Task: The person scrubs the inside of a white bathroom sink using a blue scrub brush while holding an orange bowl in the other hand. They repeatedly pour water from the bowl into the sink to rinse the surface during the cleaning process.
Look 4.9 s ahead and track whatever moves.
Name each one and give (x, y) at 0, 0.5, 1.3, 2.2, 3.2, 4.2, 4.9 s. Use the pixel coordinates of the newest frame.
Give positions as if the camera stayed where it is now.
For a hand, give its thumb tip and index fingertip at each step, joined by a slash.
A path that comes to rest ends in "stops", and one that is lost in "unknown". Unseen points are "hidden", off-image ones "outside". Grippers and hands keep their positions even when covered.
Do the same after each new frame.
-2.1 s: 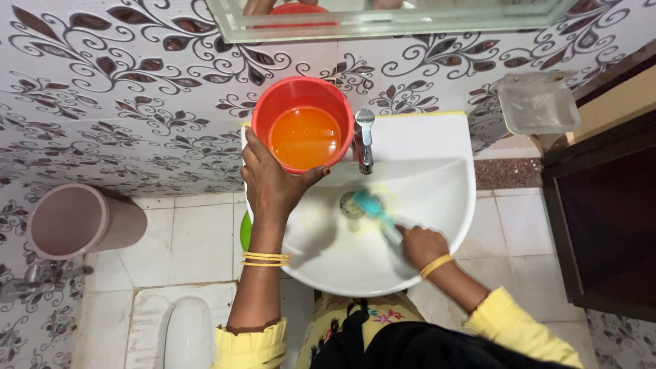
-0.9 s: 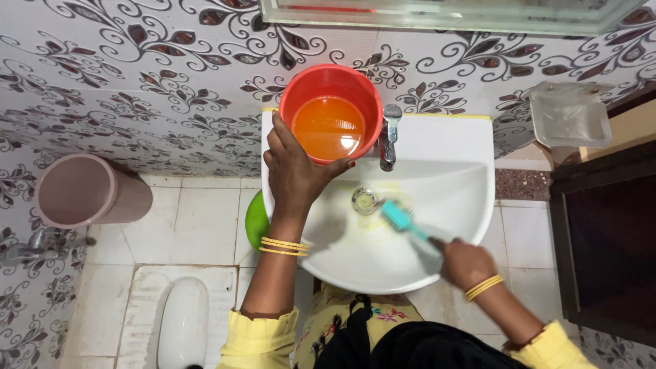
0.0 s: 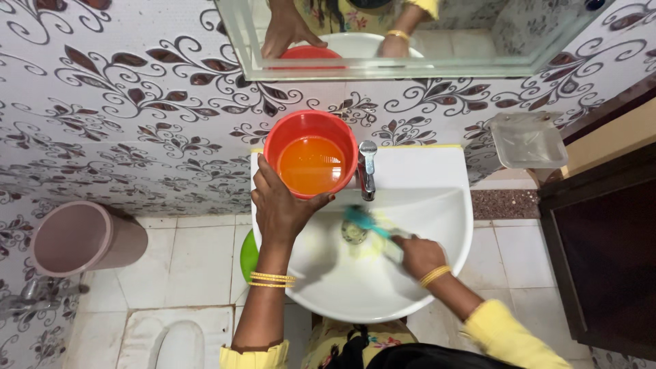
teal scrub brush: (375, 229) (406, 219) (377, 282) (347, 276) (338, 234) (393, 246) (382, 251)
left hand: (333, 199)/(258, 157) (334, 200)/(258, 157) (334, 196)/(259, 153) (333, 199)/(258, 155) (333, 199)/(257, 154) (280, 165)/(264, 153) (275, 170)/(262, 157)
right hand: (395, 254)/(392, 238) (434, 224)/(428, 224) (433, 302)/(409, 286) (398, 289)/(376, 278) (372, 261)/(356, 245) (424, 273)/(414, 262) (386, 288)/(395, 287)

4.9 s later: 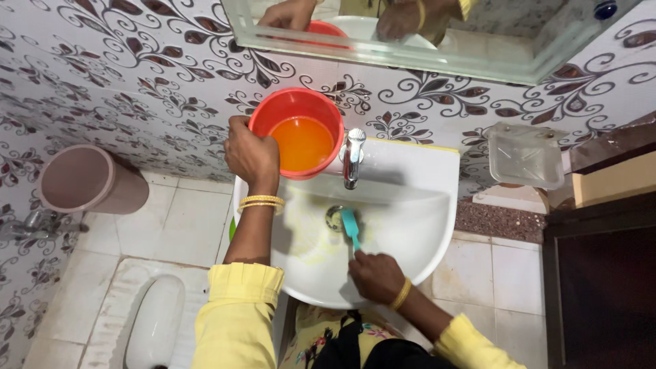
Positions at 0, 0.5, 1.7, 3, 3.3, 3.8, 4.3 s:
teal scrub brush: (354, 236) (368, 225) (315, 222) (298, 241) (316, 219) (323, 247) (345, 238)
left hand: (259, 138)/(248, 124) (261, 138)/(252, 104) stops
right hand: (350, 271)/(359, 271) (358, 261)/(359, 259) (321, 264)/(324, 261) (310, 263)/(314, 261) (313, 253)/(316, 252) (318, 284)/(325, 280) (328, 282)/(330, 272)

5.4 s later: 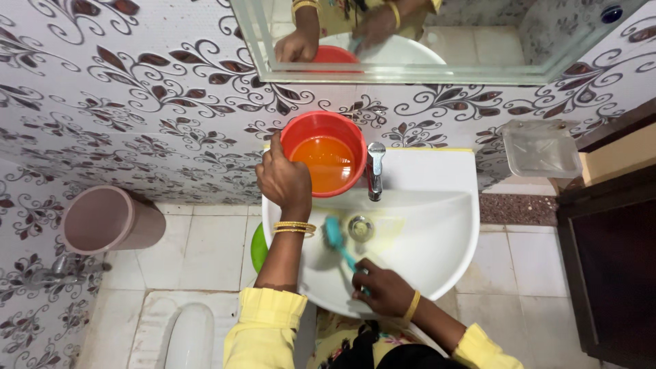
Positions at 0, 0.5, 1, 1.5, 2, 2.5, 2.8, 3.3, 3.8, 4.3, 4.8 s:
teal scrub brush: (341, 249) (356, 233) (359, 252) (381, 226) (364, 260) (361, 265) (332, 229) (324, 231) (373, 225) (377, 231) (390, 250)
left hand: (286, 165)/(275, 134) (324, 167)/(275, 132) (328, 202)/(267, 137) stops
right hand: (356, 299)/(359, 291) (374, 269)/(370, 253) (395, 276)/(376, 254) (401, 248)/(397, 235) (406, 272)/(386, 258) (407, 273)/(380, 262) (369, 254)/(354, 239) (355, 255)/(347, 239) (392, 249)/(389, 236) (393, 257)/(390, 242) (415, 275)/(407, 261)

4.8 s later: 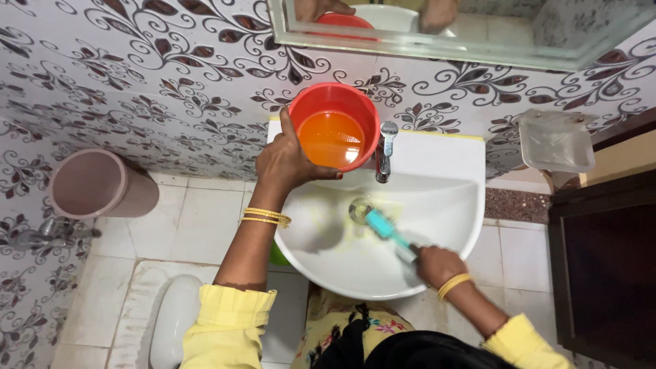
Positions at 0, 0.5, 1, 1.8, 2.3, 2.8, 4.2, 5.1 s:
teal scrub brush: (394, 235) (372, 242) (383, 243) (389, 222) (385, 235) (392, 227) (352, 250) (367, 228)
right hand: (418, 261)/(410, 247) (396, 267)/(392, 252) (404, 270)/(400, 257) (406, 252)/(405, 237) (402, 261)/(400, 249) (423, 267)/(412, 236) (354, 287)/(353, 280) (366, 254)/(365, 252)

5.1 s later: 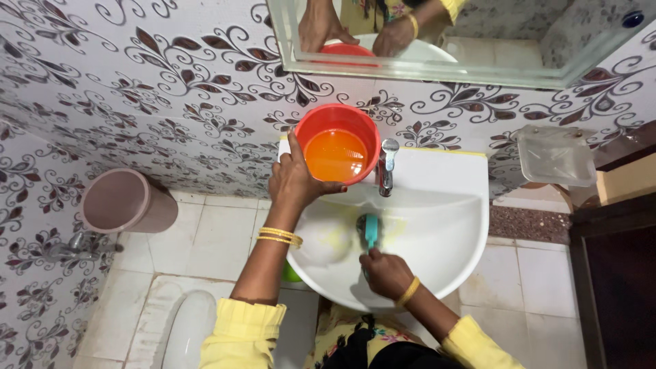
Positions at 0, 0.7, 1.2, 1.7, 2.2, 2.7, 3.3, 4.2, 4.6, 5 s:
teal scrub brush: (371, 242) (381, 240) (379, 261) (379, 248) (375, 248) (372, 245) (364, 260) (374, 248) (371, 254) (364, 266)
left hand: (344, 192)/(286, 128) (348, 187)/(297, 150) (317, 182)/(278, 154) (302, 170)/(290, 162) (295, 156)/(292, 150) (328, 190)/(286, 138) (332, 190)/(287, 132) (330, 190)/(288, 141) (311, 146)/(285, 131) (291, 143)/(289, 132)
right hand: (369, 268)/(369, 266) (382, 258)/(383, 256) (385, 279)/(387, 279) (384, 272)/(384, 270) (378, 274)/(381, 270) (378, 268)/(377, 267) (366, 299)/(370, 292) (374, 279)/(377, 272) (374, 286)/(375, 280) (371, 302)/(372, 297)

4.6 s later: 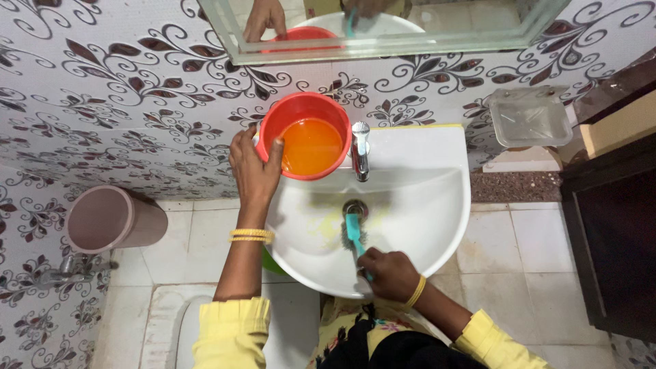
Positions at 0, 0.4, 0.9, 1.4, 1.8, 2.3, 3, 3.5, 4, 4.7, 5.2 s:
teal scrub brush: (358, 243) (352, 256) (355, 230) (342, 255) (353, 248) (369, 247) (366, 240) (393, 225) (401, 209) (335, 221) (331, 235)
left hand: (280, 142)/(252, 129) (259, 141)/(256, 130) stops
right hand: (364, 274)/(364, 269) (362, 291)/(363, 286) (357, 258)/(361, 252) (355, 280)/(351, 271) (364, 287)/(360, 283) (349, 279)/(365, 278) (354, 271)/(364, 269) (426, 252)/(414, 245) (422, 236)/(417, 222) (373, 245)/(357, 232) (371, 253)/(352, 243)

